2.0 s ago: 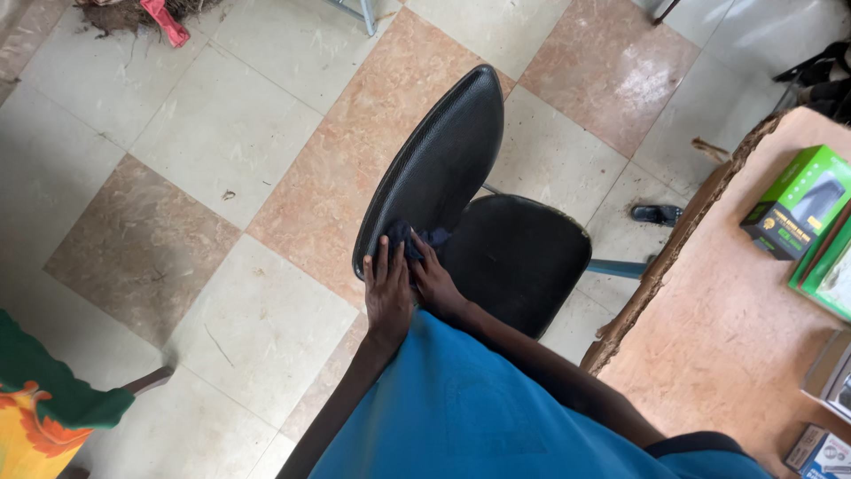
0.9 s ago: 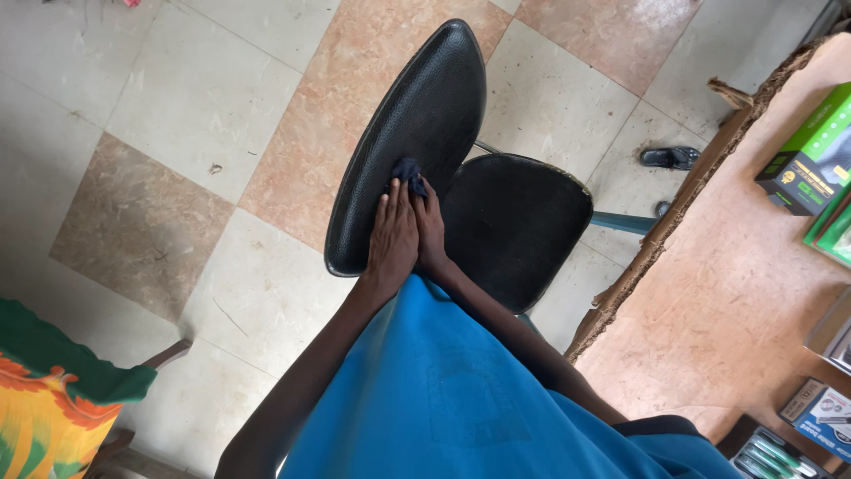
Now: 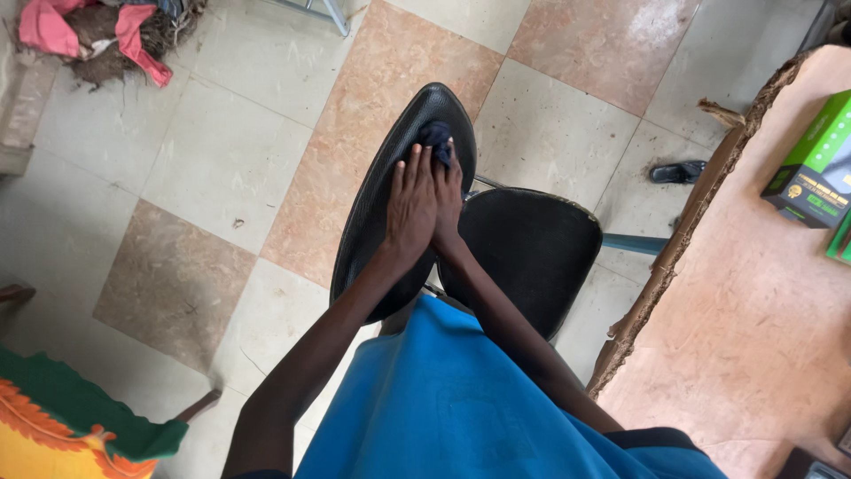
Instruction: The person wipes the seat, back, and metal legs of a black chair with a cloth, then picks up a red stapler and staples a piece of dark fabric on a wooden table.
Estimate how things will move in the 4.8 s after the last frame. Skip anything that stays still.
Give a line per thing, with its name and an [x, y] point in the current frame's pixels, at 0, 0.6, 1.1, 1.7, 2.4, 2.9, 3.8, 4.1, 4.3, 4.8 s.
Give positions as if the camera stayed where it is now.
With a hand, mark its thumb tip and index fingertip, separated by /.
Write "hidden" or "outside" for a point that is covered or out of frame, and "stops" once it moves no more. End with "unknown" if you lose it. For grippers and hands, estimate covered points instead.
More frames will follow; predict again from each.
dark navy cloth: [435, 142] [480, 201] [464, 247] [511, 217] [479, 273] [447, 350] outside outside outside outside
left hand: [433, 189]/[437, 154] [483, 223]/[474, 208] [470, 266]/[464, 250] [508, 237]/[506, 219] [486, 297]/[478, 289] [448, 414]/[448, 380] outside outside outside outside
right hand: [416, 178]/[427, 146] [453, 206]/[461, 197] [448, 263]/[448, 253] [499, 223]/[504, 211] [469, 289]/[468, 276] [432, 380]/[441, 356] outside outside outside outside

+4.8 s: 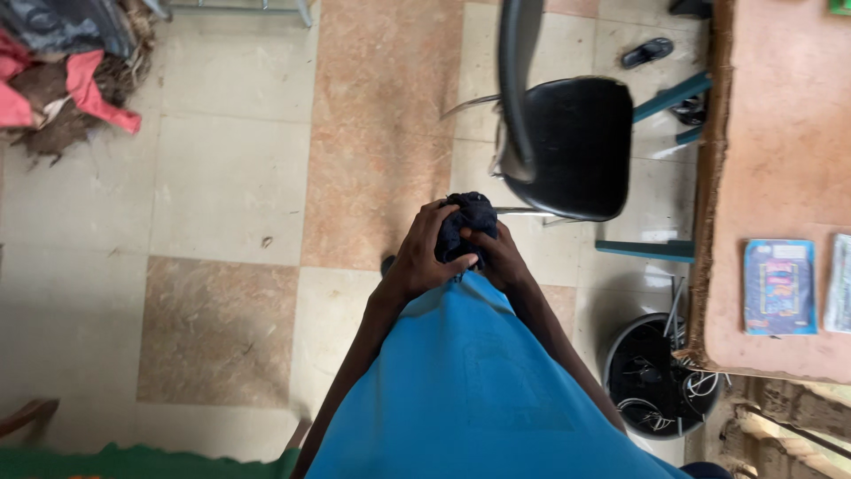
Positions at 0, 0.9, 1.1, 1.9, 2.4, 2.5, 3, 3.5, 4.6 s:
dark navy cloth: [467, 224] [334, 101] [342, 45] outside outside outside outside [478, 56] [516, 98]
left hand: [473, 260]/[456, 205] [323, 111]/[310, 72] [329, 54]/[314, 9] outside outside outside outside [470, 60]/[487, 41] [512, 90]/[514, 84]
right hand: [469, 229]/[461, 215] [355, 101]/[343, 102] [355, 55]/[351, 49] outside outside outside outside [470, 63]/[488, 55] [518, 99]/[523, 94]

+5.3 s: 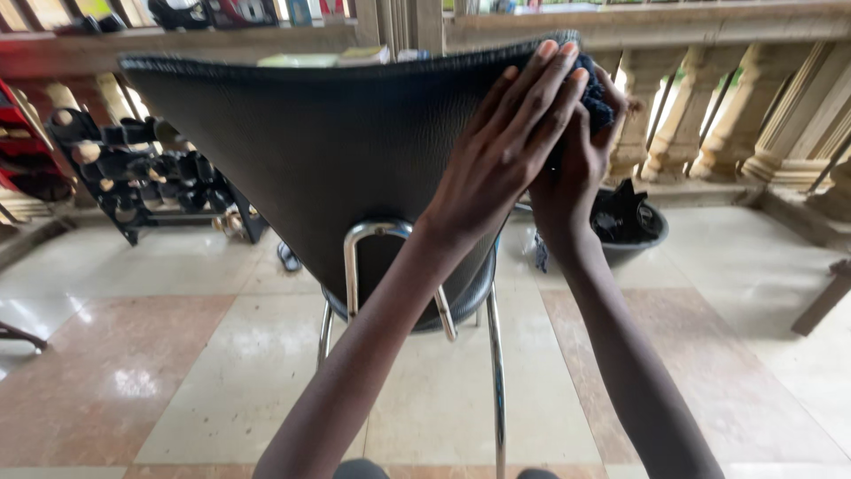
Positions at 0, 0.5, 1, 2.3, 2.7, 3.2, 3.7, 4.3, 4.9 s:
dark navy cloth: [585, 100] [509, 218] [484, 143] [258, 168] [312, 263] [335, 194] [508, 262] [567, 266] [493, 305]
left hand: [548, 127]/[581, 77] [463, 224]/[486, 202] [337, 163]/[296, 130] [261, 213]/[180, 182] [316, 300]/[287, 289] [332, 238]/[269, 223] [472, 276]/[482, 249] [520, 286]/[538, 259] [481, 348]/[479, 312]
right hand: [529, 121]/[560, 83] [476, 222]/[481, 201] unknown

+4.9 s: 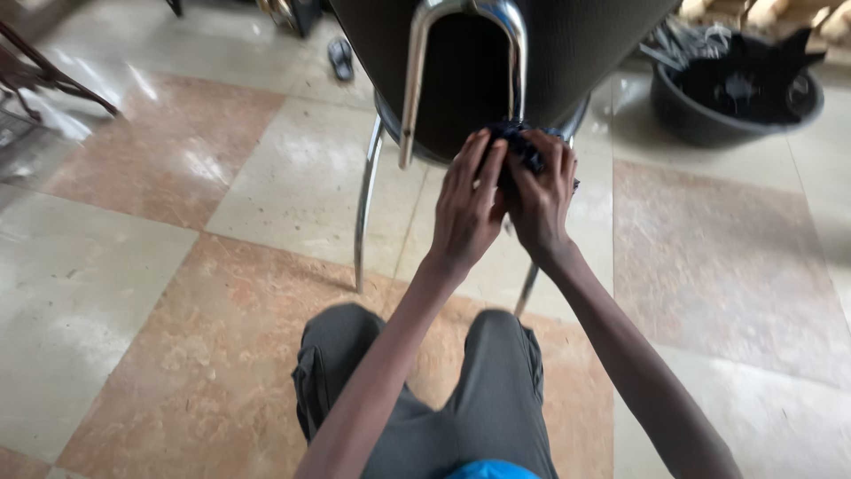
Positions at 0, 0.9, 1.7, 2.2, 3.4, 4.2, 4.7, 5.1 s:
dark navy cloth: [521, 146] [469, 136] [473, 167] [391, 104] [546, 130] [519, 241] [465, 78] [421, 96]
left hand: [495, 193]/[502, 149] [457, 157]/[425, 115] [434, 203]/[432, 199] [370, 161]/[359, 147] [516, 166]/[539, 128] [513, 256]/[514, 219] [456, 125]/[420, 72] [403, 129]/[389, 85]
right hand: [501, 173]/[504, 151] [442, 156]/[434, 120] [436, 197]/[427, 189] [371, 153]/[366, 145] [516, 150]/[537, 134] [518, 238]/[526, 230] [433, 115]/[459, 77] [393, 113]/[400, 86]

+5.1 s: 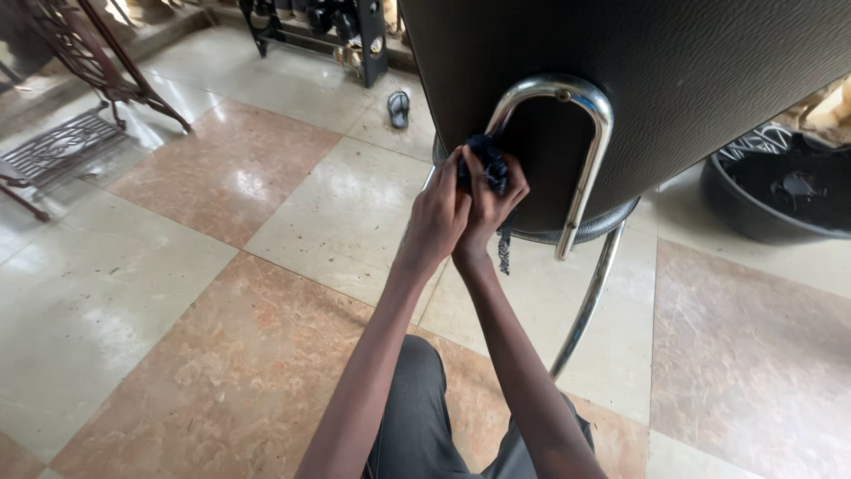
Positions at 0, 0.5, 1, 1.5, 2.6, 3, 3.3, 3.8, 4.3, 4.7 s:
dark navy cloth: [484, 164] [438, 211] [470, 287] [558, 308] [624, 261] [629, 259] [634, 255] [633, 276] [585, 412] [578, 450]
left hand: [463, 188]/[458, 150] [420, 227]/[421, 208] [458, 303]/[454, 273] [537, 355]/[527, 288] [617, 265]/[604, 256] [617, 269]/[614, 254] [623, 267]/[622, 246] [618, 295]/[618, 289] [570, 429]/[572, 406] [570, 464]/[564, 441]
right hand: [457, 173]/[468, 153] [421, 224]/[423, 205] [463, 302]/[466, 276] [535, 314]/[553, 300] [614, 269]/[641, 239] [619, 267]/[649, 243] [623, 270]/[657, 244] [625, 292]/[660, 264] [575, 420]/[601, 397] [566, 471]/[574, 434]

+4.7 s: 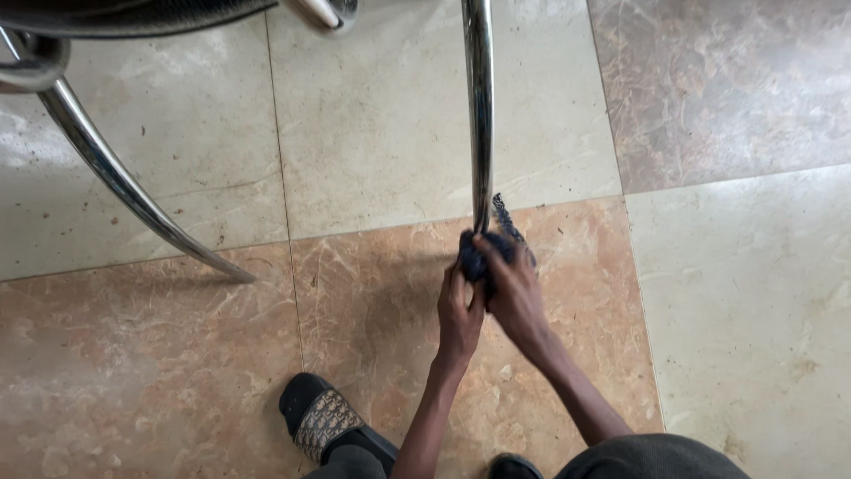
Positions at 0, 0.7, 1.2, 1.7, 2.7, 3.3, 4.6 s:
dark navy cloth: [487, 257] [491, 265] [468, 149] [466, 198] [45, 179] [105, 245] [636, 276]
left hand: [482, 281]/[469, 256] [490, 265]/[460, 247] [468, 186]/[427, 150] [460, 222]/[451, 201] outside [110, 286]/[75, 260] [629, 254]/[604, 201]
right hand: [482, 281]/[477, 242] [488, 264]/[493, 259] [450, 181]/[461, 141] [469, 237]/[446, 197] [101, 210]/[94, 115] [154, 269]/[149, 230] [612, 304]/[621, 278]

